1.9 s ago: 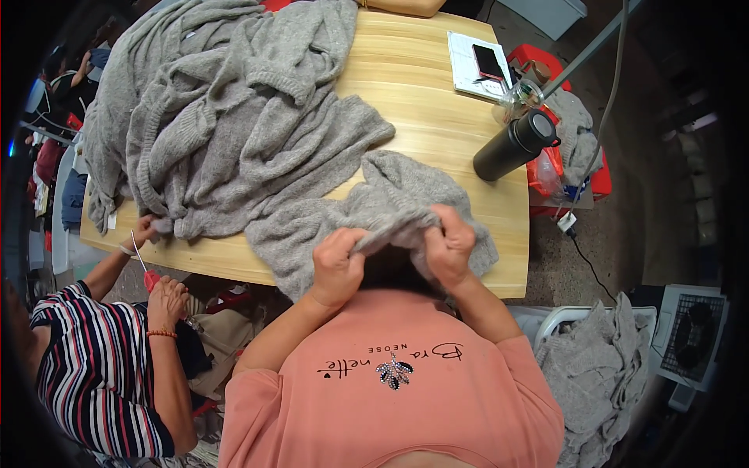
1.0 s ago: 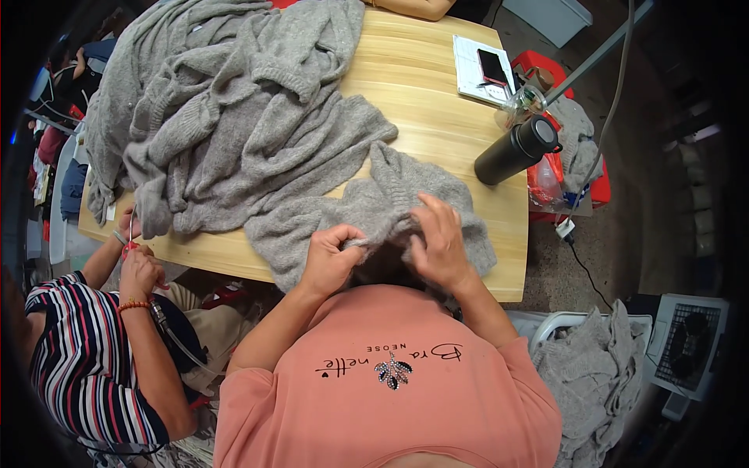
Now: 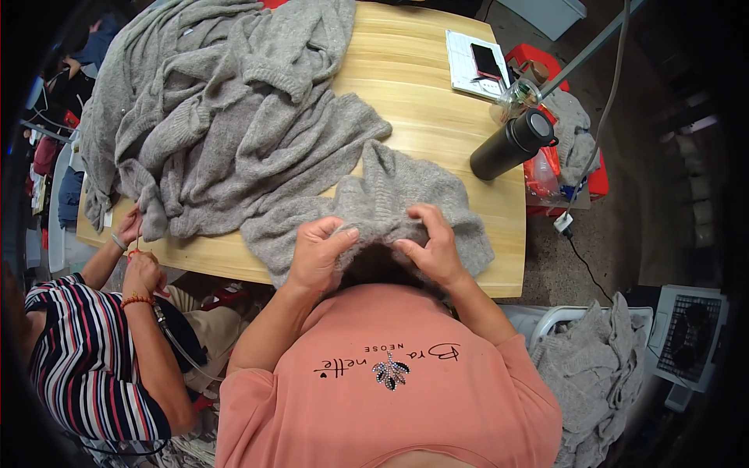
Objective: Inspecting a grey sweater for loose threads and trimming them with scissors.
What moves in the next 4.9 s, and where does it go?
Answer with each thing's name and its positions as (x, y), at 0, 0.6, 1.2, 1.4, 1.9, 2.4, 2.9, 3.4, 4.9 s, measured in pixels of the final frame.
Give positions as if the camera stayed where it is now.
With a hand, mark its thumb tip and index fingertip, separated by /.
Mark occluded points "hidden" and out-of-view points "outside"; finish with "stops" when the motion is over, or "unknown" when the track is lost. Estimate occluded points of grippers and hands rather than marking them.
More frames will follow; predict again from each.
grey knit sweater: (372, 214) (374, 215) (373, 215) (372, 216) (372, 216) (368, 232) stops
left hand: (359, 233)/(359, 236) (364, 231)/(364, 233) (373, 250)/(375, 246) (370, 257)/(371, 248) (366, 256)/(372, 246) (363, 255)/(371, 251) (369, 264)/(371, 261) (363, 255)/(365, 256) (376, 274)/(381, 271)
right hand: (403, 237)/(409, 217) (442, 239)/(443, 229) (390, 253)/(384, 250) (390, 253)/(378, 249) (389, 260)/(374, 246) (390, 270)/(388, 261) (398, 265)/(383, 254) (386, 273)/(387, 269) (399, 267)/(389, 261)

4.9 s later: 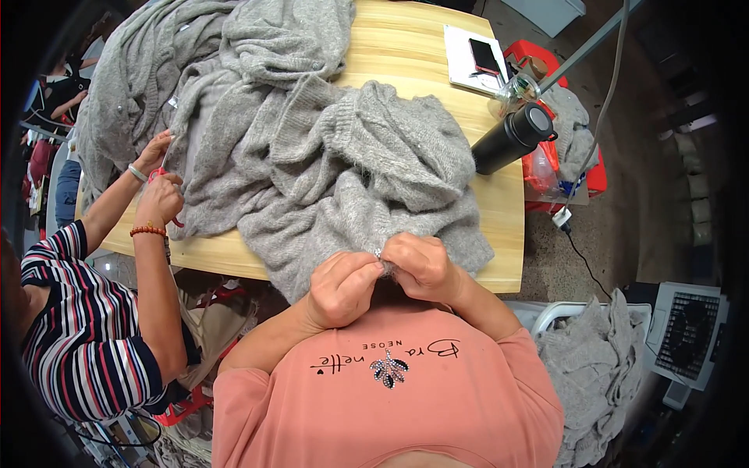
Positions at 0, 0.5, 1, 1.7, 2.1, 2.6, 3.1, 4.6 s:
left hand: (373, 269)/(378, 265) (374, 265)/(373, 259) (371, 252)/(376, 249) (378, 256)/(362, 241) (345, 240)/(351, 230) (372, 254)/(370, 257) (342, 242)/(344, 236) (380, 256)/(384, 256)
right hand: (396, 261)/(387, 255) (399, 261)/(390, 254) (391, 266)/(388, 262) (415, 224)/(412, 215) (422, 219)/(419, 210) (376, 248)/(377, 247) (408, 259)/(400, 243) (393, 262)/(393, 257)

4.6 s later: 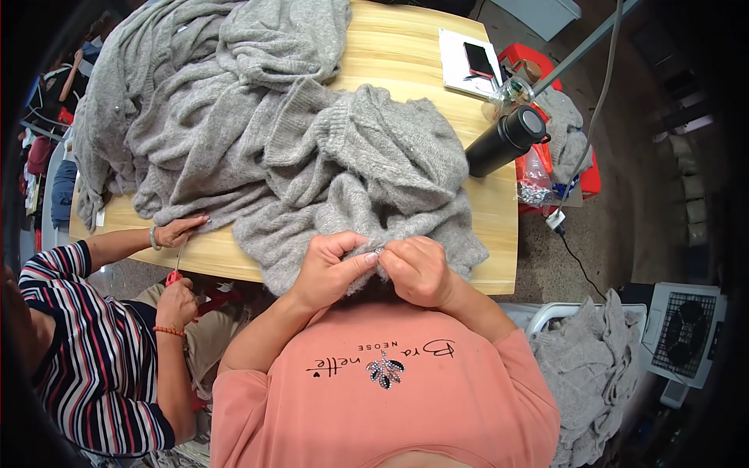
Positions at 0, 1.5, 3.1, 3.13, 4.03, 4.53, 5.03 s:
grey knit sweater: (363, 230) (363, 231) (404, 250) (459, 238) (370, 245) stops
left hand: (374, 257)/(378, 257) (366, 253)/(369, 252) (346, 236)/(360, 232) (345, 235)/(356, 234) (372, 254)/(371, 256) (367, 258)/(365, 255) (371, 266)/(369, 265)
right hand: (387, 263)/(387, 258) (393, 260)/(385, 248) (384, 227)/(383, 236) (383, 231)/(381, 237) (385, 252)/(381, 252) (381, 254)/(380, 254) (373, 260)/(376, 262)

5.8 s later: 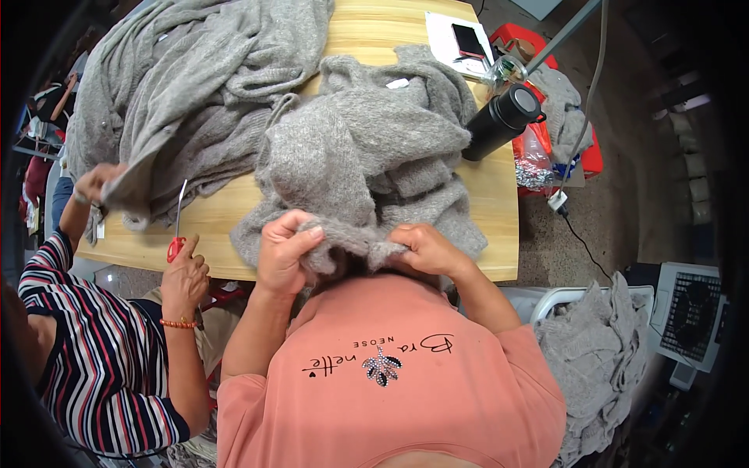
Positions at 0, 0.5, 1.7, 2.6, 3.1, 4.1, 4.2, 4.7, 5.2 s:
left hand: (322, 232)/(322, 228) (346, 229)/(348, 226) (360, 235)/(365, 238) (367, 257)/(369, 250) (369, 262)/(369, 258) (364, 266)/(364, 259) (367, 268)/(365, 261) (375, 267)/(371, 266) (371, 258)/(370, 260)
right hand: (398, 255)/(387, 243) (434, 253)/(423, 234) (386, 259)/(380, 254) (385, 256)/(378, 243) (384, 250)/(384, 254) (379, 261)/(379, 264) (378, 261)/(379, 265) (377, 262)/(379, 262) (376, 253)/(378, 255)

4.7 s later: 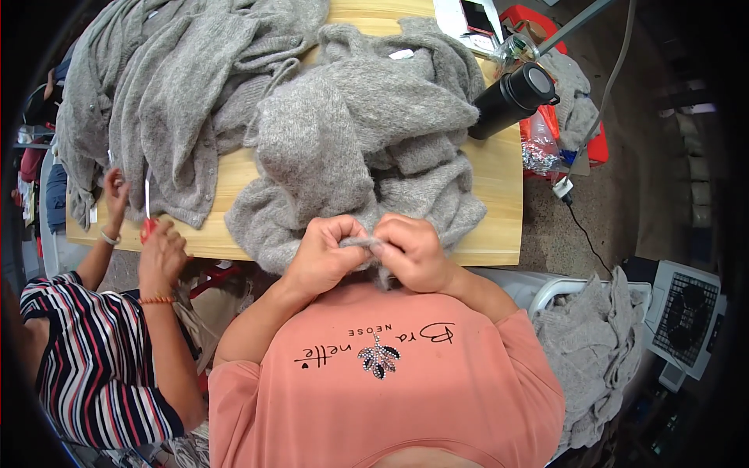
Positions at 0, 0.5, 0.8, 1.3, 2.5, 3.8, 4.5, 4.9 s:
left hand: (371, 250)/(368, 249) (368, 240)/(366, 242) (360, 235)/(362, 231) (316, 209)/(323, 200) (361, 243)/(361, 236) (349, 232)/(353, 229) (349, 250)/(353, 255) outside
right hand: (374, 245)/(376, 245) (373, 235)/(375, 237) (378, 251)/(380, 236) (423, 243)/(410, 233) (381, 241)/(375, 240) (382, 239)/(376, 226) (382, 222)/(380, 212) (435, 259)/(426, 251)

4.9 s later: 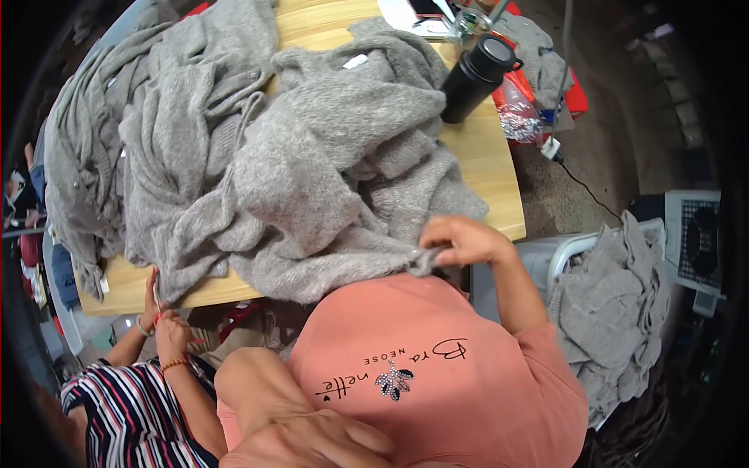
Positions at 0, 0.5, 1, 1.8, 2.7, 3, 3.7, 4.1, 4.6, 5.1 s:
grey knit sweater: (372, 252) (368, 250) (399, 260) (674, 221) (605, 297) stops
grey knit sweater: (187, 164) (187, 164) (187, 164) (187, 164) (187, 164) (187, 164) (187, 164) (447, 171) (480, 174) (461, 149)
left hand: outside outside (398, 310)/(404, 296) unknown
right hand: (440, 254)/(429, 248) (406, 213)/(403, 202) (429, 380)/(447, 352) (546, 355)/(545, 345) (525, 348)/(524, 336) (519, 343)/(519, 332) (467, 225)/(492, 205) (447, 251)/(442, 249) (537, 313)/(536, 308) (604, 248)/(621, 239)

